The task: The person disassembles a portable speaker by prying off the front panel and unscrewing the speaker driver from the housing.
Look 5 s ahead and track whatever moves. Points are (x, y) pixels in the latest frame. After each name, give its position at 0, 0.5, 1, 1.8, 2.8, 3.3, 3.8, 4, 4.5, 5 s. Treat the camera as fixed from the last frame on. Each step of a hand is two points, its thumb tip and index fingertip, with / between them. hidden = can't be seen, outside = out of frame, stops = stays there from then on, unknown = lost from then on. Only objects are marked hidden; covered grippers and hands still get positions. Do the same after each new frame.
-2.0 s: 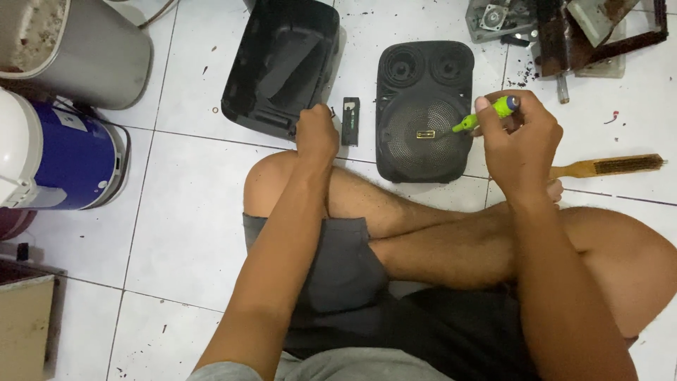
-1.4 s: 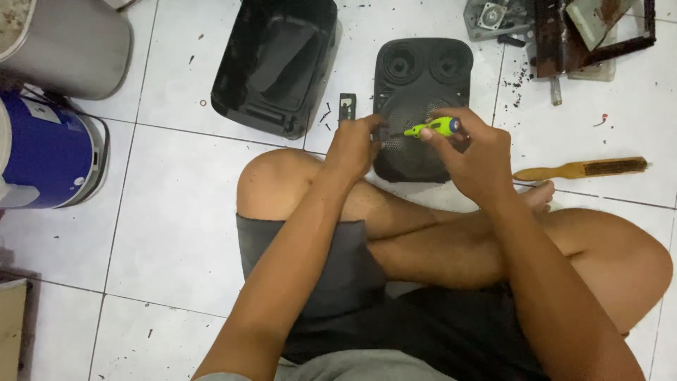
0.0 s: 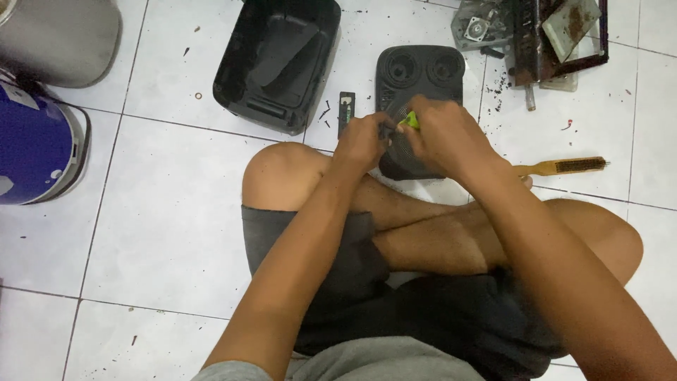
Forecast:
left hand: (384, 143)/(389, 127) (382, 142)/(387, 126) (381, 142)/(388, 125) (382, 139)/(387, 132) (413, 131)/(410, 115) (404, 132)/(404, 119) (413, 133)/(403, 116) (406, 129)/(403, 118) (407, 131)/(409, 120) (407, 132)/(408, 115)
right hand: (412, 127)/(414, 114) (402, 118)/(409, 113) (410, 128)/(406, 110) (401, 131)/(399, 125) (416, 115)/(420, 102) (411, 112)/(428, 107) (418, 126)/(410, 113) (412, 117)/(420, 112) (413, 118)/(408, 116) (425, 122)/(409, 105)

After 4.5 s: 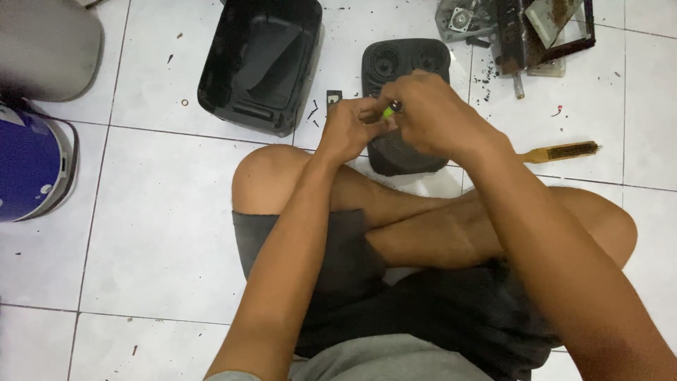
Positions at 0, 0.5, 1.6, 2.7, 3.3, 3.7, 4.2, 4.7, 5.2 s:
green-handled screwdriver: (389, 111) (390, 108) (389, 112) (393, 119) (397, 116) (395, 115) (391, 113) (397, 123) (392, 112)
right hand: (392, 114)/(388, 111) (405, 116)/(388, 101) (394, 119)/(396, 105) (401, 117)/(388, 115) (401, 119)/(390, 106) (396, 120)/(386, 109) (396, 119)/(397, 108) (397, 130)/(385, 120) (406, 113)/(389, 101)

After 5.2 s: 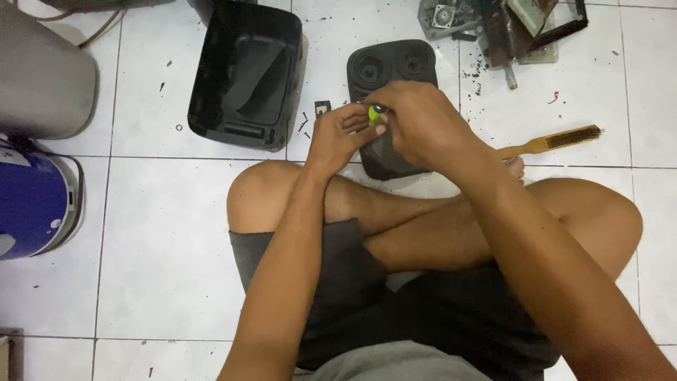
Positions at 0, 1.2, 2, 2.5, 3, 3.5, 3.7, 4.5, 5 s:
green-handled screwdriver: (374, 113) (376, 119) (400, 116) (411, 116) (427, 121) (449, 118) (456, 121) stops
left hand: (385, 132)/(379, 113) (378, 133)/(371, 119) (349, 132)/(356, 120) (360, 142)/(364, 135) (302, 133)/(305, 128) (298, 134)/(296, 126) (337, 127)/(336, 117) (344, 137)/(342, 126) (340, 133)/(348, 131)
right hand: (389, 113)/(371, 102) (371, 130)/(372, 113) (408, 125)/(398, 112) (413, 123)/(412, 109) (425, 126)/(430, 110) (441, 122)/(451, 108) (461, 111)/(470, 108) (442, 136)/(440, 130) (443, 138)/(440, 131)

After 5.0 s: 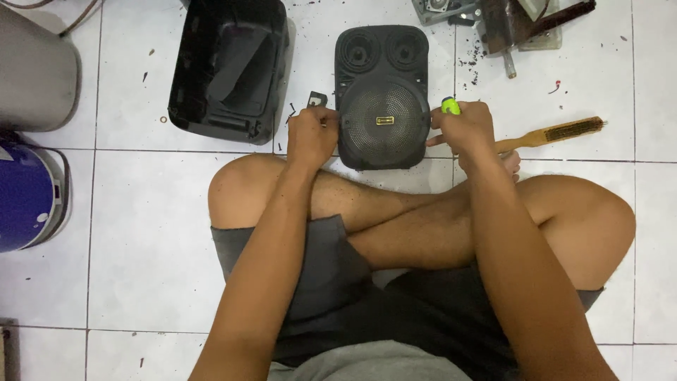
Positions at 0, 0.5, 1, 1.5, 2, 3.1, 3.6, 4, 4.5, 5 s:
green-handled screwdriver: (450, 108) (447, 107) (440, 111) (436, 112) (433, 112) (440, 107) (444, 109) (434, 114) (437, 116) (427, 121)
left hand: (328, 121)/(337, 118) (327, 119)/(338, 120) (331, 121)/(335, 117) (347, 128)/(334, 113) (345, 133)/(345, 118) (349, 132)/(345, 117) (346, 128)/(340, 110) (344, 125)/(344, 108) (346, 135)/(346, 119) (347, 135)/(341, 121)

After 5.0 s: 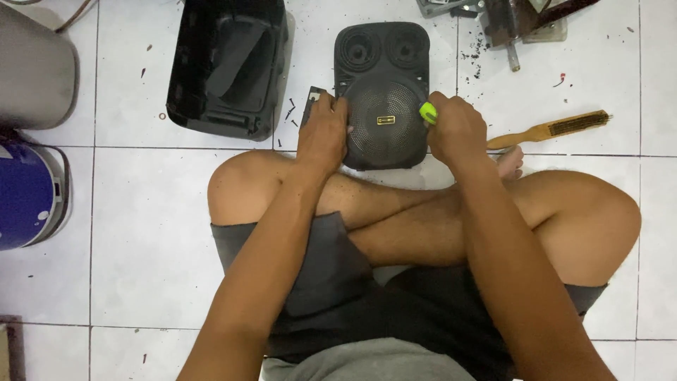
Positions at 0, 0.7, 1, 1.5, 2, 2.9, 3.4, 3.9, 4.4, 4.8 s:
green-handled screwdriver: (428, 113) (433, 112) (442, 104) (455, 116) (438, 118) (428, 122) (433, 119) (443, 113) (429, 101) (430, 80)
round black mesh speaker grille: (385, 121) (388, 119) (385, 110) (377, 79) (338, 58) (246, 30) (217, 51) (205, 48) (220, 62) (220, 62)
left hand: (347, 128)/(342, 113) (347, 116)/(339, 104) (338, 106)/(340, 103) (317, 88)/(327, 83) (314, 85)/(325, 77) (260, 81)/(262, 86) (245, 82)/(249, 83) (274, 78)/(234, 91) (350, 114)/(356, 96) (377, 123)/(376, 90)
right hand: (440, 124)/(433, 104) (429, 125)/(444, 106) (426, 112)/(434, 107) (449, 65)/(438, 78) (413, 93)/(412, 95) (402, 102)/(399, 102) (411, 99)/(405, 99) (436, 77)/(434, 83) (428, 72)/(433, 101) (428, 68)/(434, 73)

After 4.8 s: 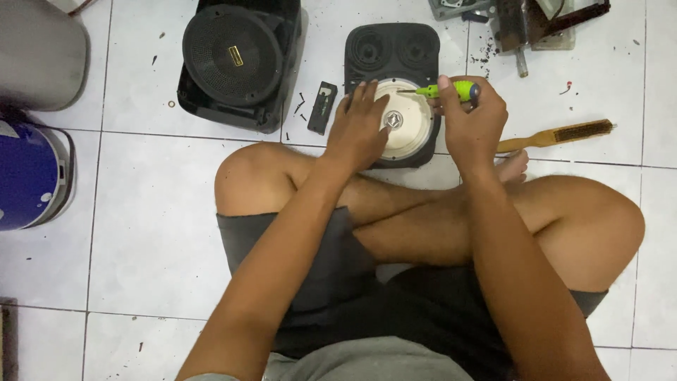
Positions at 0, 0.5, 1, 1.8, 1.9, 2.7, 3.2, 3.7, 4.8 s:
green-handled screwdriver: (442, 91) (440, 83) (437, 83) (413, 55) (413, 50) hidden hidden hidden hidden
left hand: (385, 130)/(385, 97) (384, 129)/(389, 93) (384, 128)/(389, 92) (382, 129)/(390, 88) stops
right hand: (441, 79)/(446, 85) (436, 74)/(448, 74) (436, 75)/(446, 75) (401, 62)/(431, 68) (404, 56)/(432, 55) (413, 60)/(435, 54) (410, 71)/(422, 58) (404, 62)/(427, 53) (408, 64)/(429, 51)

